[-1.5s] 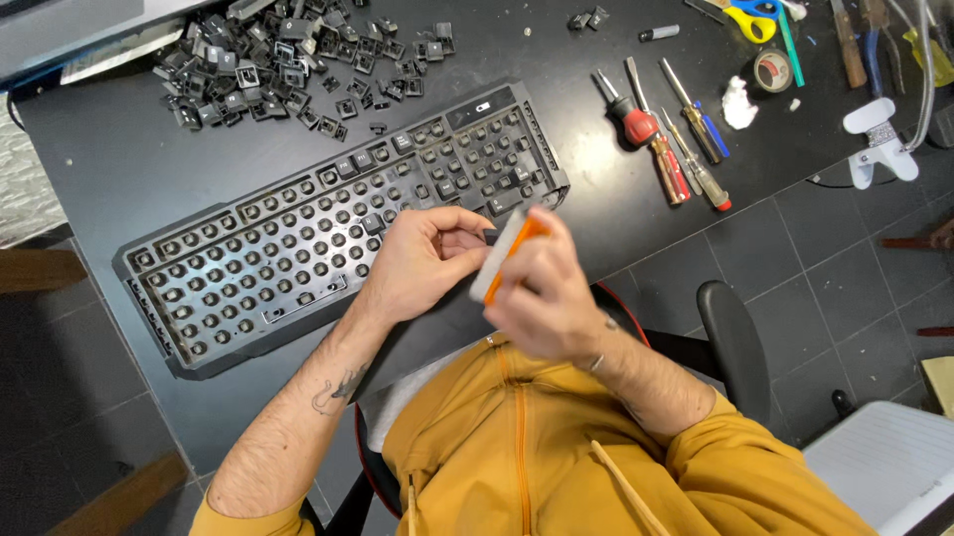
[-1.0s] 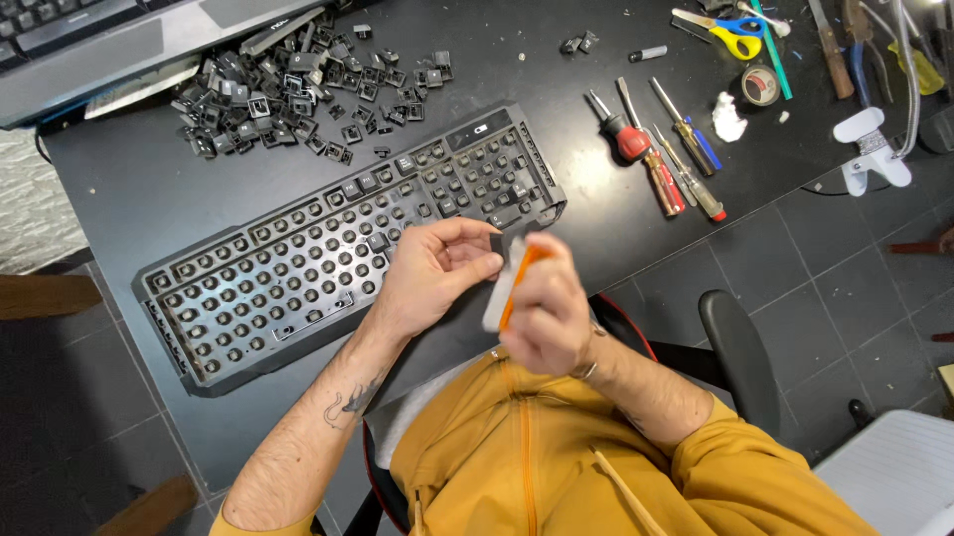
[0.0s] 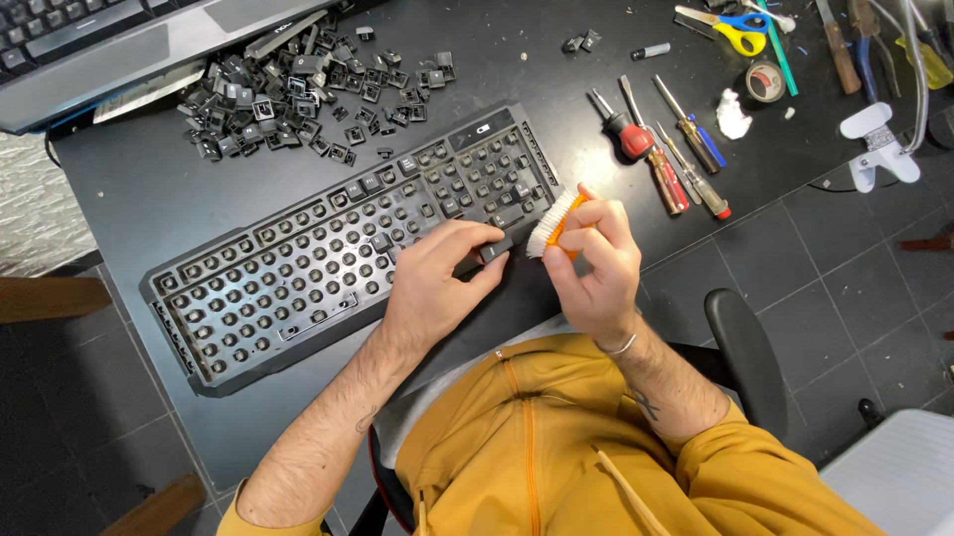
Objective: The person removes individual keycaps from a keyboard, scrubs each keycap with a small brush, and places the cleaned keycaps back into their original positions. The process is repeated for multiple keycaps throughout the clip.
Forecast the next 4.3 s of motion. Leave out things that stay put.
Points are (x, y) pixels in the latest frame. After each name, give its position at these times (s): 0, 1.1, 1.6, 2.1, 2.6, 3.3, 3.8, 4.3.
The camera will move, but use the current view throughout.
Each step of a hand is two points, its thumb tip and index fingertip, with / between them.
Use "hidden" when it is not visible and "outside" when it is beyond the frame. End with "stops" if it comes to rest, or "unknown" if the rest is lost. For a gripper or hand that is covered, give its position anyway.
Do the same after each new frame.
orange brush with white bristles: (558, 222) (633, 239) (608, 239) (594, 240) stops
long black keycap: (493, 250) (503, 254) (523, 205) (549, 187) (548, 188) stops
left hand: (506, 253)/(504, 230) (510, 261)/(519, 243) (521, 208)/(535, 186) (547, 174)/(550, 179) (545, 175)/(548, 172) (545, 174)/(551, 173) (493, 128)/(514, 124) (407, 75)/(438, 52)
right hand: (549, 244)/(559, 256) (602, 217)/(617, 230) (583, 221)/(580, 213) (569, 221)/(558, 196) stops

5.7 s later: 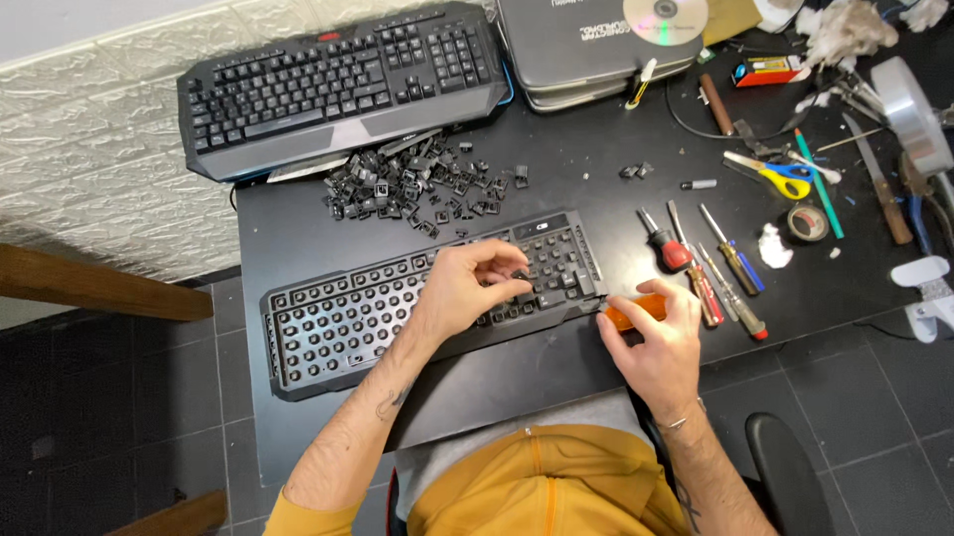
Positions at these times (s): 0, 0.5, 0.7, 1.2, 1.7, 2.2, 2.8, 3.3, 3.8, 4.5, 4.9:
orange brush with white bristles: (632, 311) (604, 329) (576, 347) (559, 339) (558, 319) (576, 317) (609, 298) (607, 299) (559, 346) (572, 330) (564, 347)
small black keycap: (522, 278) (541, 297) (551, 309) (552, 310) (552, 312) (552, 313) (559, 322) (553, 312) (548, 310) hidden hidden
left hand: (529, 285)/(526, 257) (544, 309)/(549, 281) (553, 317)/(556, 300) (555, 320)/(560, 310) (548, 314)/(551, 297) (545, 315)/(553, 297) (554, 327)/(550, 294) (548, 323)/(533, 305) (546, 317)/(529, 305) (557, 333)/(540, 301) (552, 324)/(538, 290)
right hand: (605, 312)/(614, 301) (578, 352)/(616, 332) (548, 380)/(584, 357) (538, 371)/(563, 357) (532, 338)/(556, 339) (548, 342)/(574, 336) (587, 312)/(607, 321) (589, 316)/(610, 321) (551, 374)/(569, 376) (553, 367)/(575, 363) (540, 388)/(560, 382)

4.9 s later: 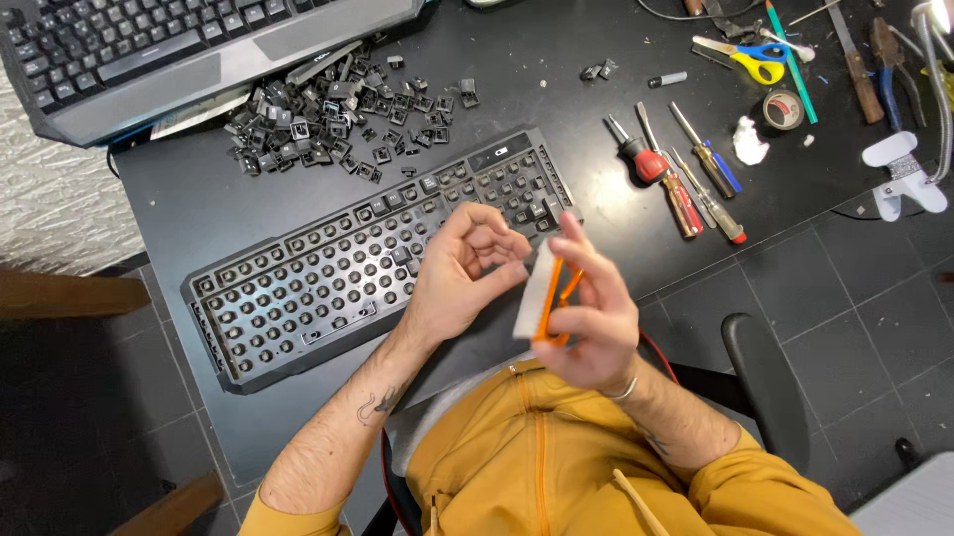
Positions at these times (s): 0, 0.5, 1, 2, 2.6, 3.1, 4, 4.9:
orange brush with white bristles: (546, 293) (523, 322) (543, 276) (529, 295) (535, 308) (543, 315) (539, 306) (564, 255)
left hand: (528, 268)/(507, 232) (525, 262)/(500, 234) (524, 261)/(492, 236) (517, 268)/(507, 252) (517, 254)/(489, 245) (521, 260)/(490, 239) (528, 264)/(497, 242) (532, 269)/(513, 251)
right hand: (526, 344)/(546, 332) (512, 391)/(531, 365) (526, 318)/(546, 310) (515, 326)/(537, 318) (526, 349)/(545, 335) (533, 377)/(551, 351) (527, 363)/(548, 341) (546, 292)/(571, 283)

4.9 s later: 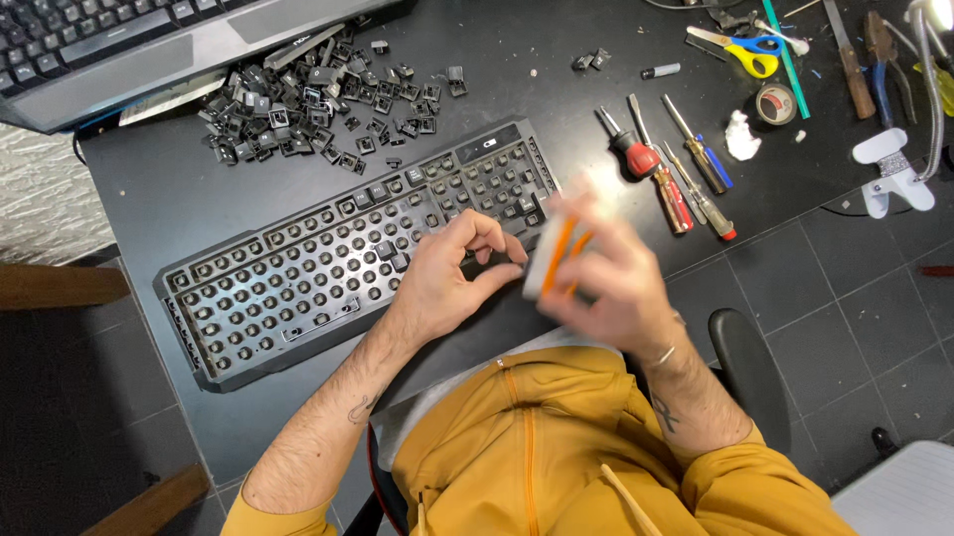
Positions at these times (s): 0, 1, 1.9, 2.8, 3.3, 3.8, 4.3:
orange brush with white bristles: (556, 255) (590, 257) (586, 255) (586, 248) (580, 250) stops
small black keycap: (523, 268) (493, 213) (511, 161) (509, 165) hidden hidden hidden
left hand: (523, 268)/(504, 250) (487, 222)/(491, 202) (508, 166)/(512, 159) (507, 165)/(511, 166) (507, 164)/(501, 182) (506, 165)/(504, 183) (513, 181)/(509, 168)
right hand: (537, 293)/(563, 284) (575, 285)/(593, 281) (566, 279)/(585, 276) (566, 269)/(585, 269) (560, 272)/(580, 271) stops

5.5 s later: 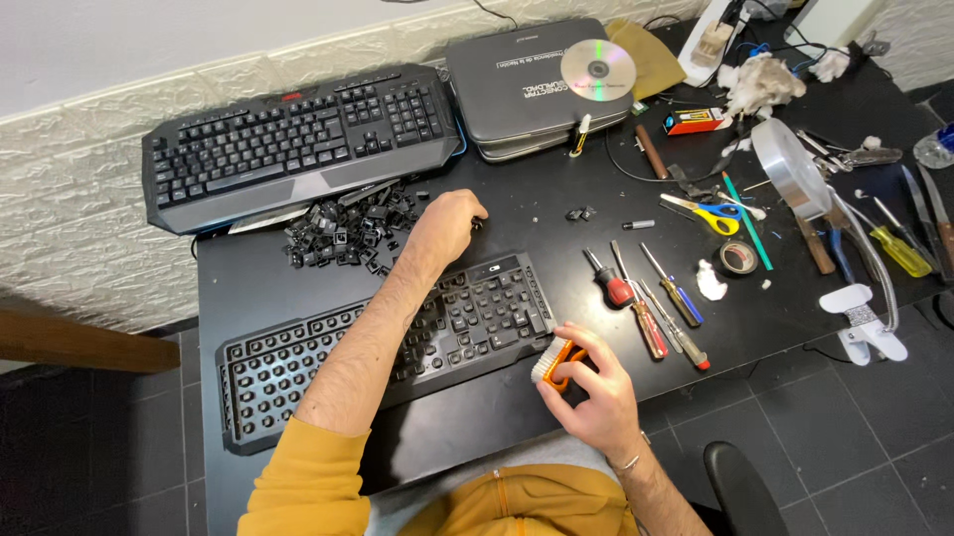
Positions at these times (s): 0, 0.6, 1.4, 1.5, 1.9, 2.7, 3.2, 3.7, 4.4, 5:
orange brush with white bristles: (558, 359) (557, 360) (541, 356) (542, 354) (548, 355) (513, 343) (524, 334) (536, 328) (497, 363) (474, 398)
small black keycap: (477, 222) (456, 253) (458, 343) (457, 345) (462, 354) (477, 373) (476, 375) (477, 378) (476, 369) (469, 365)
left hand: (451, 224)/(485, 215) (460, 258)/(471, 244) (461, 352)/(458, 333) (461, 353)/(456, 337) (462, 359)/(457, 317) (473, 382)/(470, 336) (472, 379)/(472, 337) (470, 385)/(474, 342) (473, 375)/(477, 341) (474, 377)/(465, 329)
right hand: (543, 377)/(558, 384) (538, 378)/(557, 377) (521, 380)/(556, 352) (520, 377)/(555, 348) (528, 372)/(554, 360) (496, 364)/(519, 344) (502, 352)/(524, 334) (513, 344)/(532, 329) (477, 403)/(503, 368) (450, 448)/(479, 411)

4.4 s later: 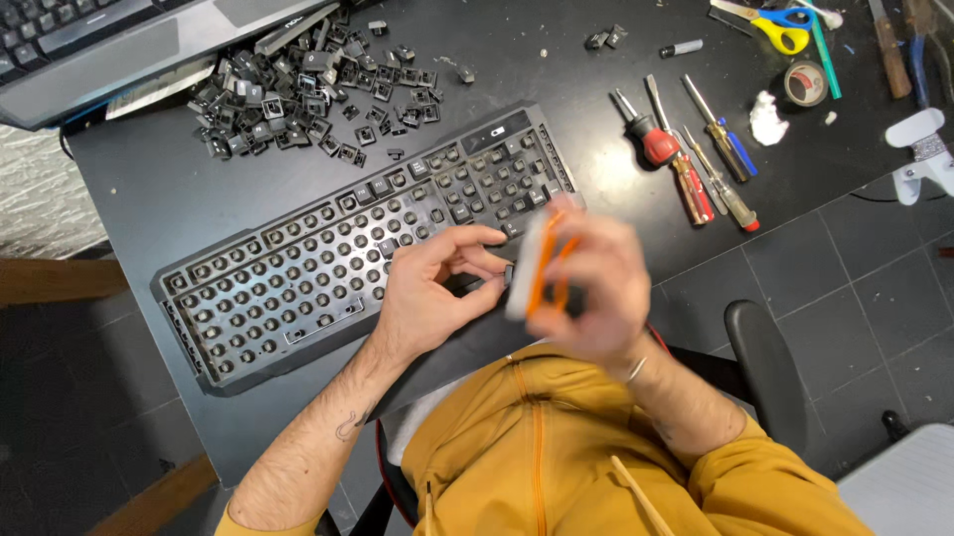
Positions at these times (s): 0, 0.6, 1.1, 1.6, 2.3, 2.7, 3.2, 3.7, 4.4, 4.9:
orange brush with white bristles: (540, 266) (513, 312) (521, 322) (517, 300) (553, 245) (561, 228) (567, 231) (556, 236) (525, 301) (525, 292)
left hand: (502, 280)/(504, 238) (503, 282)/(483, 223) (504, 283)/(483, 232) (496, 275)/(482, 234) (508, 281)/(506, 244) (510, 293)/(507, 246) (506, 291)/(488, 236) (506, 292)/(477, 227) (503, 289)/(472, 234) (509, 290)/(484, 250)
right hand: (521, 321)/(545, 270) (493, 374)/(522, 327) (508, 389)/(525, 342) (494, 355)/(510, 316) (524, 275)/(543, 249) (537, 260)/(560, 234) (537, 276)/(567, 240) (527, 287)/(559, 251) (497, 358)/(526, 320) (501, 348)/(516, 307)

